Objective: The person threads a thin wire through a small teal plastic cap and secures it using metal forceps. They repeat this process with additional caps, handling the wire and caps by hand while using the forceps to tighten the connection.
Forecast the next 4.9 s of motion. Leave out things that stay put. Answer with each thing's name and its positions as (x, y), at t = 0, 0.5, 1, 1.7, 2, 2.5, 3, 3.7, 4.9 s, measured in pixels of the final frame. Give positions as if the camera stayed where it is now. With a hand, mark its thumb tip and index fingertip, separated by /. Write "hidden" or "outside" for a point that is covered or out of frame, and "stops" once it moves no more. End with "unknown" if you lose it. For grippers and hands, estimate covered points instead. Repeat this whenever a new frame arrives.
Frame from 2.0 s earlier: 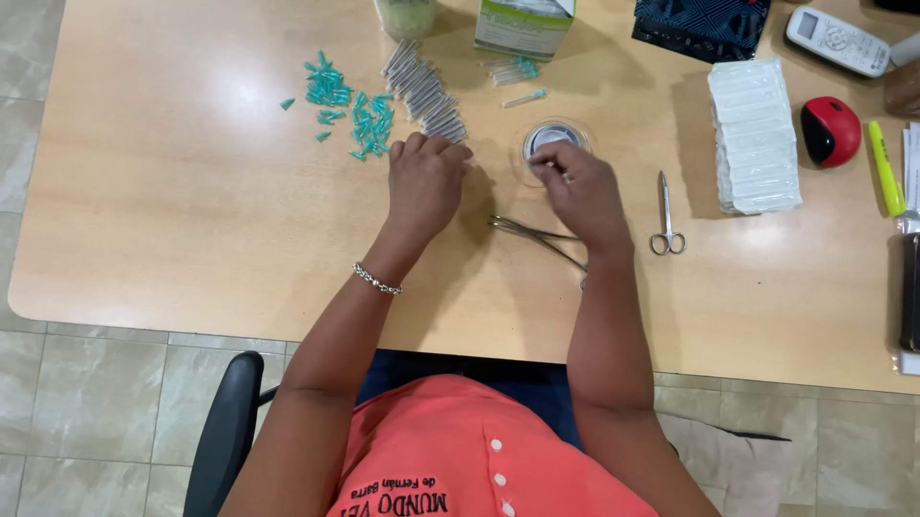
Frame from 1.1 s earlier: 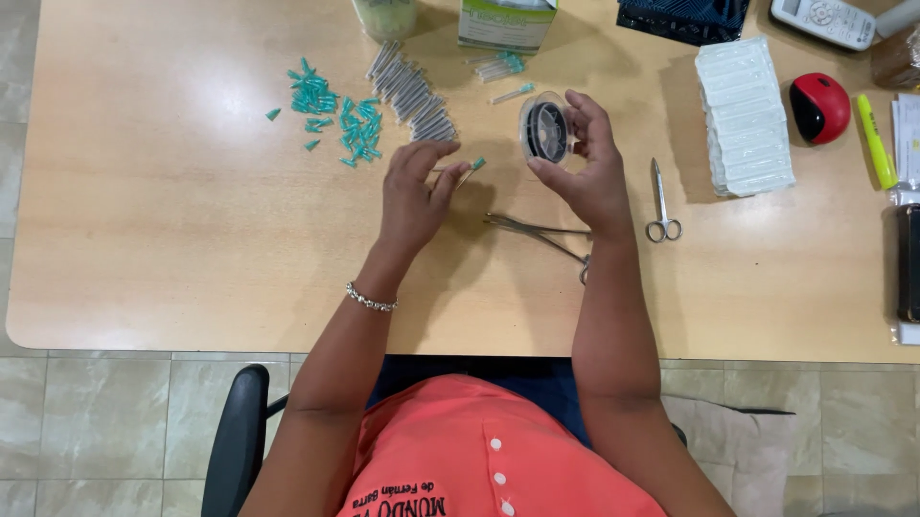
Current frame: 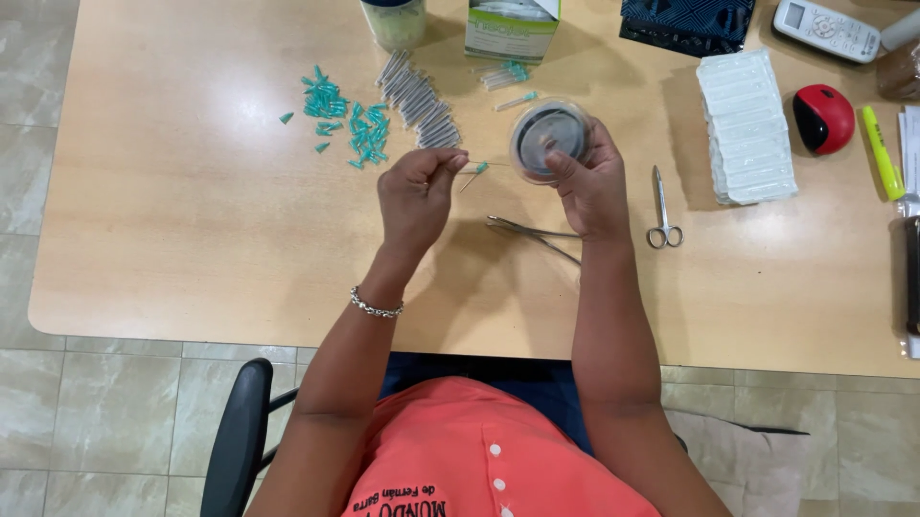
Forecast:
clear spool of wire: (551, 139) (614, 111) (633, 113) (573, 133) (569, 137) (581, 143) stops
length of thin wire: (492, 162) (417, 131) (278, 152) (462, 161) (478, 154) (503, 143) (499, 138) (500, 139) (508, 132)
left hand: (461, 156)/(463, 157) (255, 127)/(269, 127) (11, 168)/(31, 156) (14, 107)/(51, 121) (546, 184)/(518, 129) (530, 186)/(525, 184) (529, 187)/(518, 191) (529, 186)/(522, 187) (491, 142)/(495, 134)
right hand: (551, 150)/(572, 124) (632, 125)/(628, 108) (619, 131)/(627, 113) (544, 155)/(576, 120) (547, 156)/(581, 137) (570, 158)/(609, 154) (664, 236)/(678, 227) (663, 241)/(670, 231) (644, 244)/(653, 234)

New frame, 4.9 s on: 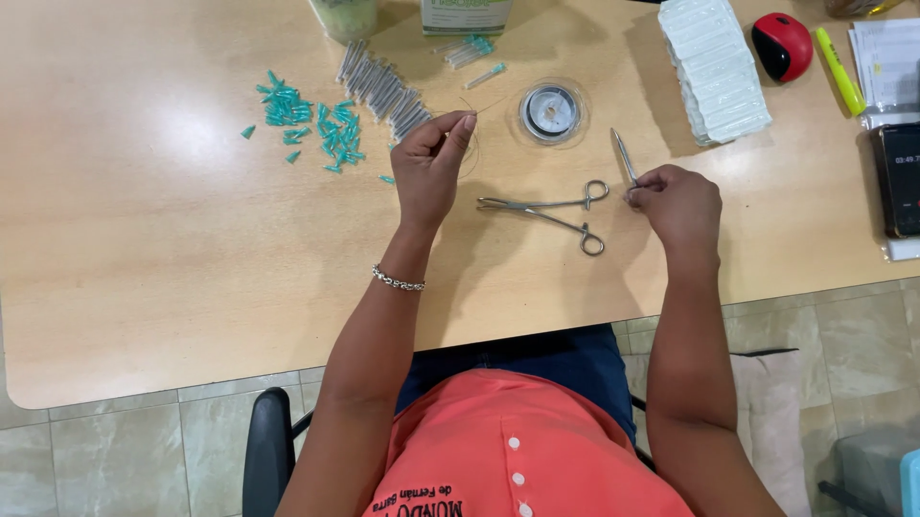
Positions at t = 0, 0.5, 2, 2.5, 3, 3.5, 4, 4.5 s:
length of thin wire: (486, 108) (461, 117) (475, 109) (472, 112) (471, 88) stops
left hand: (470, 122)/(472, 112) (502, 152)/(505, 144) (450, 150)/(460, 140) (413, 102)/(411, 98) (418, 106)/(414, 103) (423, 108)/(419, 103) stops
right hand: (632, 199)/(638, 187) (515, 127)/(513, 125) (565, 75)/(567, 75) (492, 112)/(489, 112) (485, 131)/(485, 130) stops

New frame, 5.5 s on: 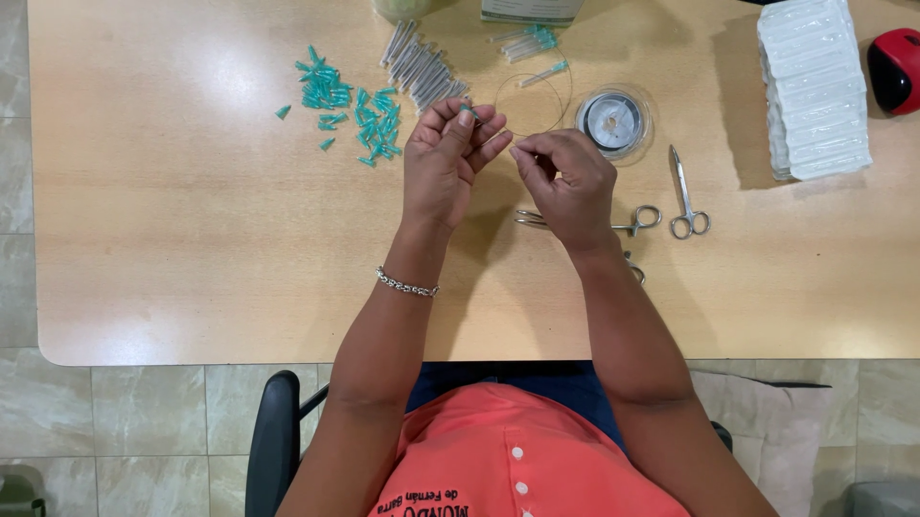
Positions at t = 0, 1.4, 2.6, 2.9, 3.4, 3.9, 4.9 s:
needle with teal plastic cap: (469, 108) (452, 102) (456, 108) (447, 106) (475, 117) (540, 166) (530, 152)
length of thin wire: (529, 98) (526, 99) (527, 107) (529, 110) (550, 109) (520, 109) (559, 101)
left hand: (465, 113)/(466, 105) (450, 107)/(444, 93) (455, 113)/(449, 96) (446, 111)/(439, 94) (478, 121)/(471, 103) (541, 173)/(547, 160) (528, 156)/(533, 144)
right hand: (520, 143)/(522, 141) (519, 157)/(524, 152) (503, 168)/(524, 138) (510, 162)/(527, 163) (502, 167)/(526, 160) (559, 136)/(551, 135) (585, 120)/(585, 115)

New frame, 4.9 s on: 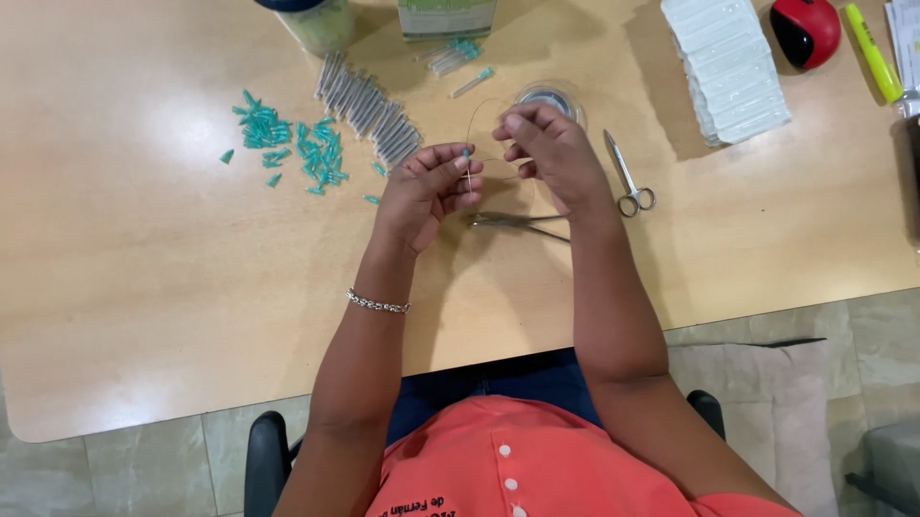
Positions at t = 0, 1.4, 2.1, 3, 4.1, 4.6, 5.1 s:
length of thin wire: (484, 105) (504, 185) (509, 190) (506, 213) (500, 223) (495, 227) (488, 222)
right hand: (510, 119)/(511, 114) (489, 143)/(487, 140) (499, 132)/(495, 126) (483, 149)/(478, 136) (488, 141)/(485, 132) (478, 156)/(470, 142) (478, 140)/(473, 140)

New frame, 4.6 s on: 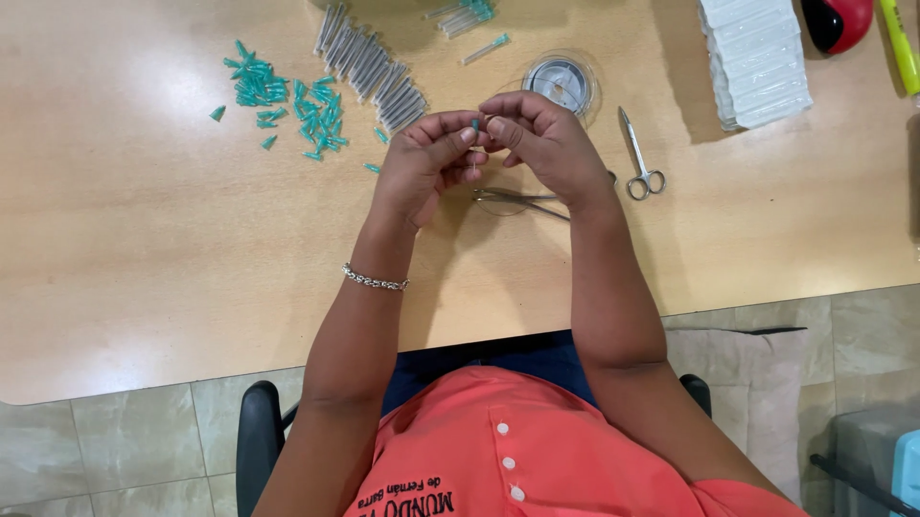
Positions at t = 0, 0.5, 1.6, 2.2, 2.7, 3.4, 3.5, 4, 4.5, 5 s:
metal forceps: (536, 204) (536, 204) (536, 204) (536, 204) (536, 204) (548, 227) (558, 234) (618, 229) (520, 181) (439, 159)
needle with teal plastic cap: (476, 128) (481, 128) (489, 134) (491, 137) (469, 121) (431, 98) (441, 101) (432, 96) (420, 84) (404, 78)
length of thin wire: (503, 203) (496, 197) (497, 205) (497, 207) (490, 207) (443, 179) (444, 179) (464, 159) (449, 155) (440, 102)
left hand: (475, 135)/(480, 119) (477, 136)/(483, 123) (486, 141)/(493, 123) (487, 143)/(495, 127) (468, 130)/(472, 111) (420, 101)/(415, 90) (430, 103)/(426, 93) (424, 102)/(418, 91) (407, 91)/(405, 81) (394, 84)/(392, 77)
right hand: (490, 125)/(482, 110) (491, 108)/(485, 108) (501, 101)/(495, 107) (507, 95)/(501, 98) (509, 105)/(500, 94) (583, 277)/(589, 216) (595, 283)/(602, 217) (650, 282)/(667, 265) (498, 286)/(503, 241) (431, 242)/(443, 223)

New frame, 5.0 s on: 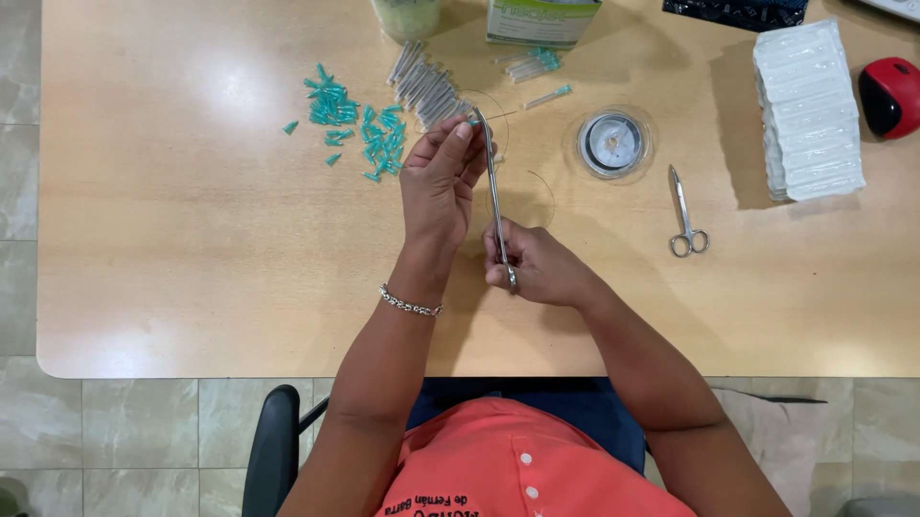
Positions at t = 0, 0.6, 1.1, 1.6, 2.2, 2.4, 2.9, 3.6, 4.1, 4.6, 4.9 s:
metal forceps: (494, 198) (496, 193) (499, 192) (498, 194) (498, 194) (500, 194) (501, 200) (500, 196) (511, 207) (542, 282) (534, 273)
needle with teal plastic cap: (476, 122) (480, 124) (481, 123) (479, 124) (480, 126) (481, 126) (476, 136) (478, 130) (481, 130) (469, 124) (495, 140)
length of thin wire: (506, 148) (507, 149) (487, 182) (485, 184) (484, 183) (485, 183) (519, 130) (517, 173) (481, 216) (504, 211) (511, 209)
left hand: (466, 127)/(464, 120) (474, 130)/(469, 122) (474, 130)/(474, 119) (472, 129)/(474, 124) (474, 130)/(475, 125) (475, 128)/(476, 124) (468, 137)/(474, 131) (471, 132)/(473, 125) (471, 134)/(475, 125) (456, 129)/(469, 121) (482, 143)/(497, 136)
right hand: (478, 277)/(489, 259) (479, 257)/(499, 257) (479, 247)/(499, 258) (477, 257)/(501, 261) (478, 261)/(503, 263) (475, 254)/(501, 262) (502, 278)/(509, 286) (483, 269)/(502, 276) (485, 288)/(520, 266) (578, 335)/(590, 278) (574, 296)/(574, 259)

